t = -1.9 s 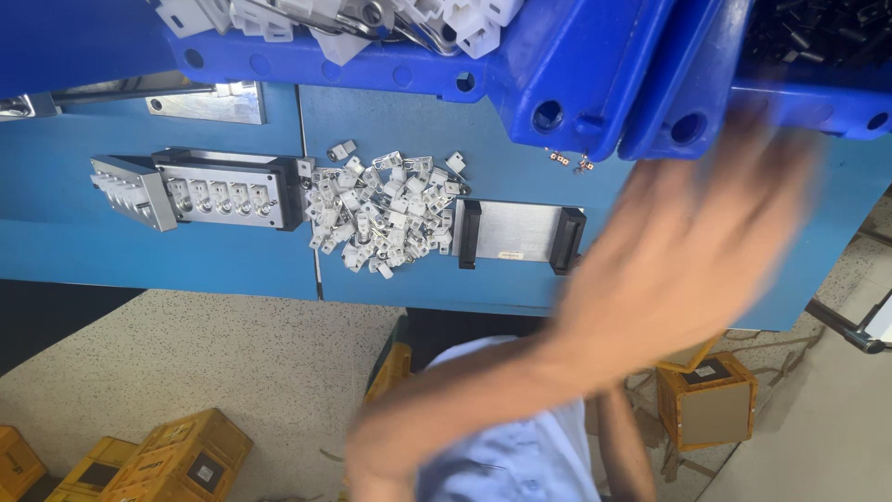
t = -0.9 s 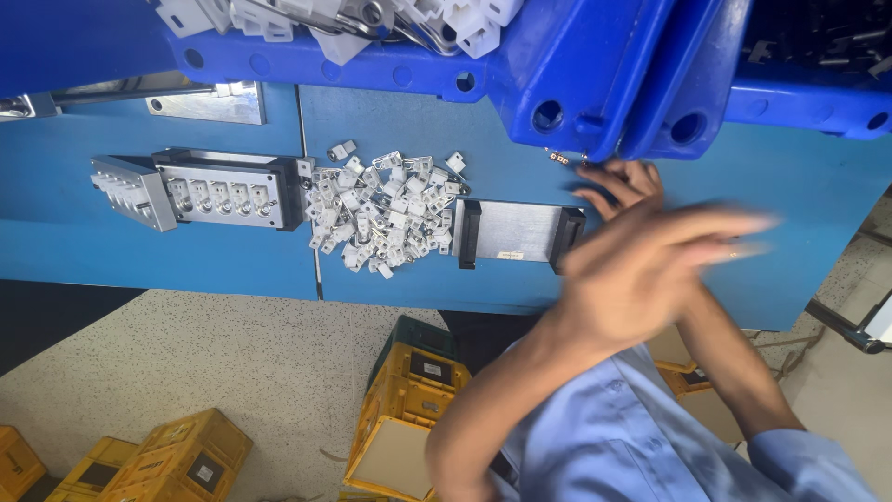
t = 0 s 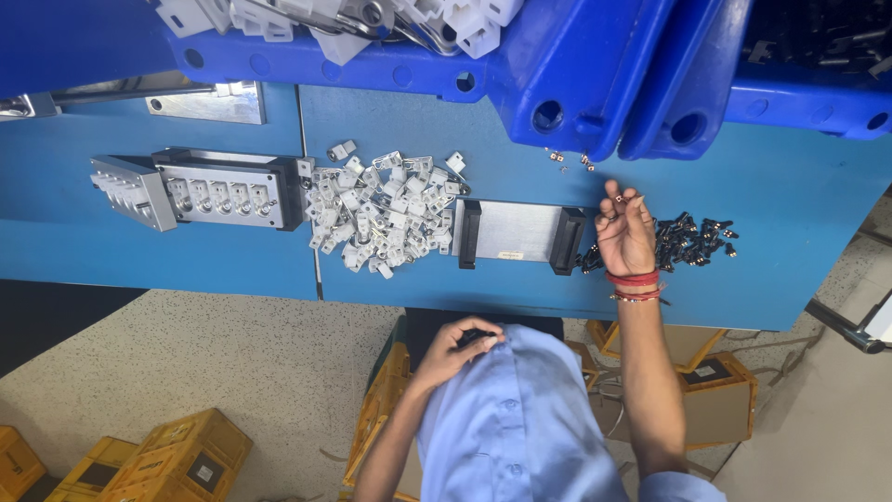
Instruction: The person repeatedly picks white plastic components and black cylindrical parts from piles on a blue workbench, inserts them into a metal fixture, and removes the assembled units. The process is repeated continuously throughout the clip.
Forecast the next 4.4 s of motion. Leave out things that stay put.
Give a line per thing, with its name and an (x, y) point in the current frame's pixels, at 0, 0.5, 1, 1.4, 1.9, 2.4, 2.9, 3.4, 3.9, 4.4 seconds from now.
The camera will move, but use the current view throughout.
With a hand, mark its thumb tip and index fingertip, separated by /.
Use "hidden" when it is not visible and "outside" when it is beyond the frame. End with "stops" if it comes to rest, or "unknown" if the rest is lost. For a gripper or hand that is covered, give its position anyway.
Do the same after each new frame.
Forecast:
handful of black cylindrical parts: (474, 337) (486, 322) (520, 331) (516, 341) (503, 329) (513, 328) (510, 328) (493, 319) (491, 308) (506, 314)
small black cylindrical part: hidden hidden (547, 332) (538, 356) (536, 290) stops
small black cylindrical part: hidden hidden hidden hidden hidden (538, 322) (535, 335) (559, 280) stops
small black cylindrical part: hidden hidden hidden hidden hidden hidden hidden hidden (515, 305) (540, 320)
left hand: (495, 342)/(501, 332) (510, 328)/(511, 317) (545, 336)/(549, 330) (536, 364)/(539, 354) (506, 316)/(522, 316) (536, 327)/(547, 317) (536, 330)/(536, 333) (505, 304)/(521, 309) (514, 308)/(515, 301) (531, 322)/(535, 315)
right hand: (639, 201)/(629, 197) (589, 212)/(595, 200) (564, 347)/(561, 334) (544, 371)/(544, 346) (593, 263)/(594, 259) (562, 333)/(560, 326) (533, 346)/(547, 331) (576, 252)/(584, 241) (550, 250)/(557, 237) (538, 328)/(546, 314)

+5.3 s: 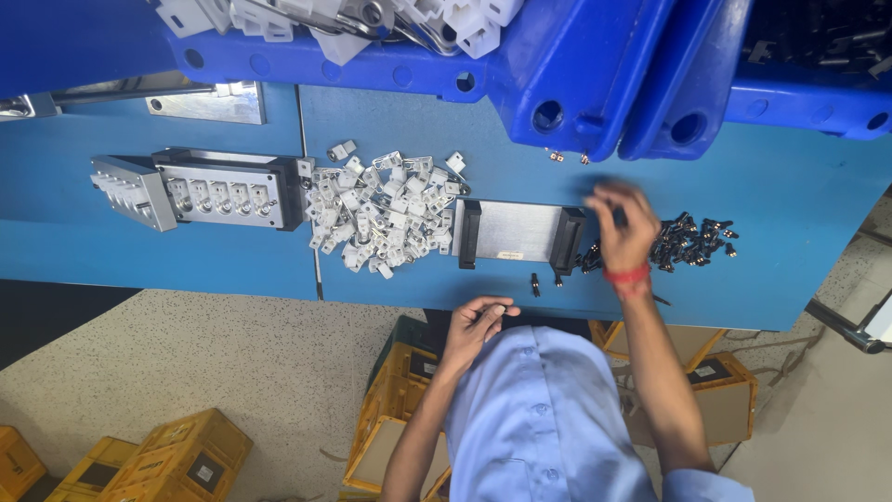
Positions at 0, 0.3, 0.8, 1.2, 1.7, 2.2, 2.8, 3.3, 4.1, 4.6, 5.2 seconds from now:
handful of black cylindrical parts: (484, 315) (502, 312) (522, 318) (503, 320) (488, 325) (521, 330) (508, 317) (489, 318) (531, 329) (550, 333) (492, 321)
small black cylindrical part: hidden (530, 314) (555, 322) (551, 284) stops
left hand: (501, 307)/(509, 301) (522, 309)/(525, 309) (543, 325)/(536, 317) (503, 304)/(518, 299) (507, 320)/(518, 309) (546, 342)/(547, 332) (524, 314)/(530, 305) (503, 315)/(511, 296) (559, 346)/(555, 338) (572, 352)/(562, 341) (513, 320)/(516, 309)
right hand: (591, 198)/(597, 193) (535, 326)/(547, 310) (536, 329)/(549, 306) (604, 220)/(611, 209) (578, 265)/(580, 255) (546, 348)/(558, 337) (596, 218)/(606, 207) (589, 258)/(596, 263) (568, 348)/(571, 340) (573, 350)/(574, 331) (585, 165)/(598, 152)

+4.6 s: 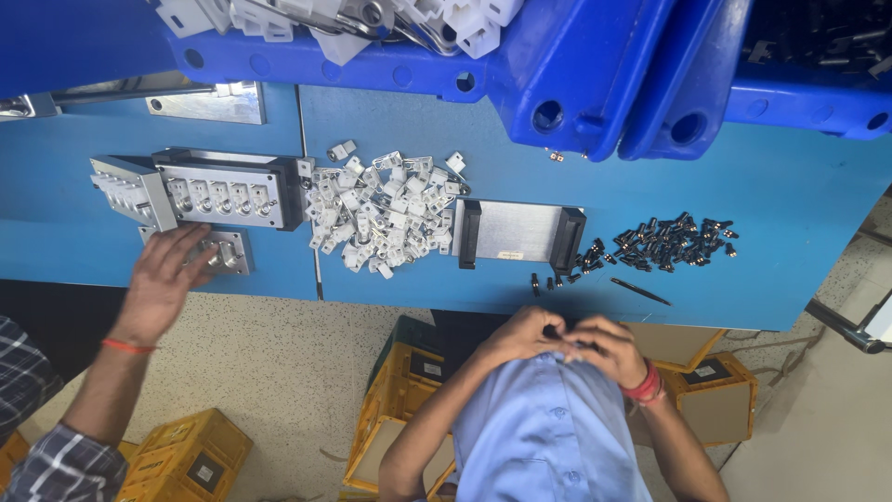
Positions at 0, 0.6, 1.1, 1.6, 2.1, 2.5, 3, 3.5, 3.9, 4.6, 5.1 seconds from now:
handful of black cylindrical parts: (549, 332) (491, 321) (485, 309) (526, 312) (486, 311) (486, 318) (513, 319) (532, 331) (509, 313) (491, 324) (497, 317)
left hand: (572, 352)/(562, 340) (512, 320)/(515, 308) (505, 310)/(508, 293) (558, 324)/(555, 298) (501, 307)/(507, 292) (509, 314)/(519, 302) (540, 324)/(545, 312) (553, 350)/(538, 339) (526, 316)/(530, 299) (506, 319)/(511, 305) (519, 315)/(521, 311)
right hand: (572, 349)/(573, 330) (583, 164)/(597, 151) (543, 307)/(542, 293) (560, 327)/(557, 308) (555, 289)/(565, 282) (611, 162)/(633, 151) (558, 325)/(556, 316) (551, 346)/(558, 327) (580, 280)/(590, 270) (571, 189)/(582, 181) (526, 325)/(532, 308)

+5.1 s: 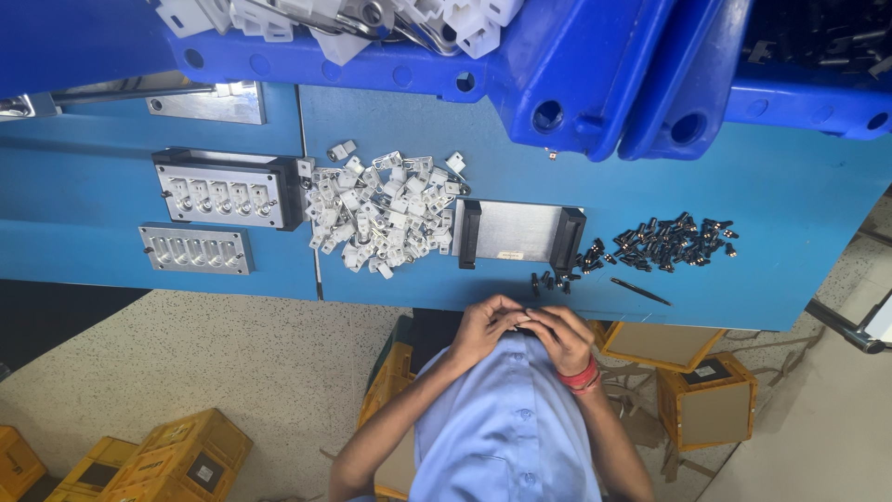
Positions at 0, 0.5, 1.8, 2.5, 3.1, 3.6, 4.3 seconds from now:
handful of black cylindrical parts: (498, 317) hidden hidden (656, 253) (491, 277) (508, 305) (542, 326)
left hand: (519, 315)/(521, 311) (562, 352)/(549, 342) (868, 53)/(830, 35) (661, 287)/(665, 243) (497, 261)/(510, 250) (526, 302)/(535, 295) (565, 344)/(572, 339)
right hand: (526, 325)/(533, 308) (553, 362)/(563, 336) (556, 171)/(564, 163) (634, 284)/(641, 279) (560, 287)/(562, 280) (539, 306)/(546, 298) (573, 341)/(580, 329)

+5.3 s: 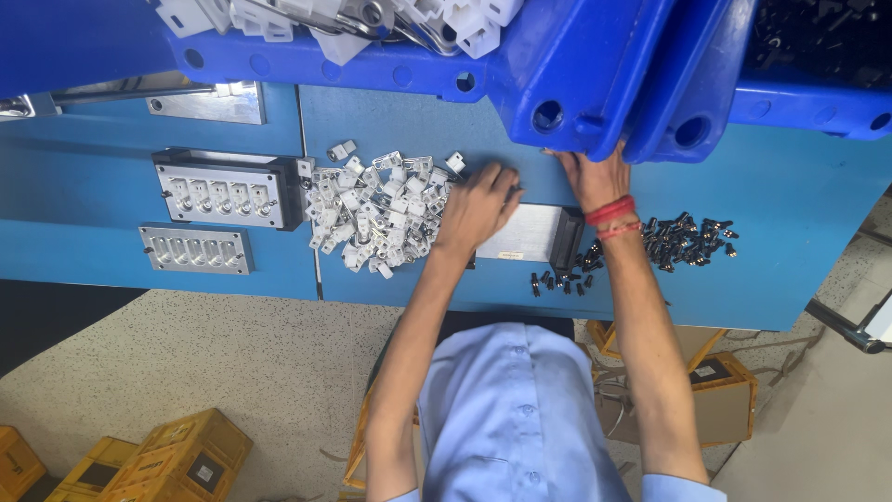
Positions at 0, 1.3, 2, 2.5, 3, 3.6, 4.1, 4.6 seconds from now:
handful of black cylindrical parts: (488, 198) (524, 310) (568, 310) (512, 320) (483, 317) (474, 311) (499, 325) (509, 323)
left hand: (518, 192)/(508, 179) (550, 323)/(553, 314) (589, 318)/(578, 308) (527, 319)/(533, 302) (506, 313)/(513, 312) (499, 306)/(510, 301) (524, 316)/(534, 301) (532, 322)/(538, 319)
right hand: (550, 147)/(559, 130) (551, 329)/(564, 316) (585, 310)/(598, 292) (572, 144)/(588, 118) (562, 153)/(586, 129) (542, 147)/(558, 139) (526, 124)/(531, 117) (536, 148)/(552, 131)

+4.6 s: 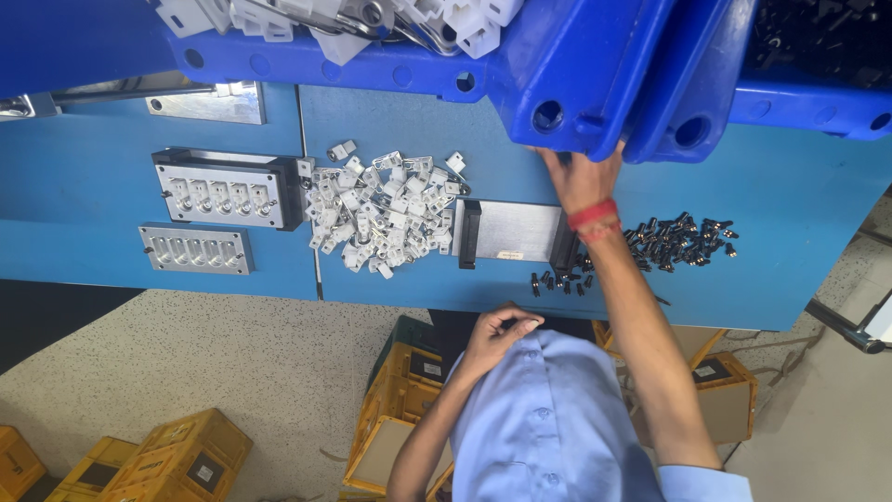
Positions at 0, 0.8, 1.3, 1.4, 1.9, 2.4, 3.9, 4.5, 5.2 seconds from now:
handful of black cylindrical parts: (509, 323) (519, 329) (571, 326) (573, 317) (518, 322) (507, 322) (501, 320) (543, 328) (518, 319)
left hand: (532, 323)/(538, 319) (534, 337)/(538, 329) (593, 336)/(580, 327) (594, 320)/(582, 312) (536, 318)/(542, 308) (535, 322)/(544, 316) (527, 319)/(536, 307) (565, 345)/(560, 340) (531, 316)/(539, 303)
right hand: (537, 148)/(552, 131) (542, 345)/(546, 335) (593, 338)/(595, 322) (596, 317)/(599, 299) (606, 153)/(614, 139) (542, 330)/(553, 313) (577, 280)/(571, 277) (569, 346)/(576, 332) (570, 154)/(597, 139)

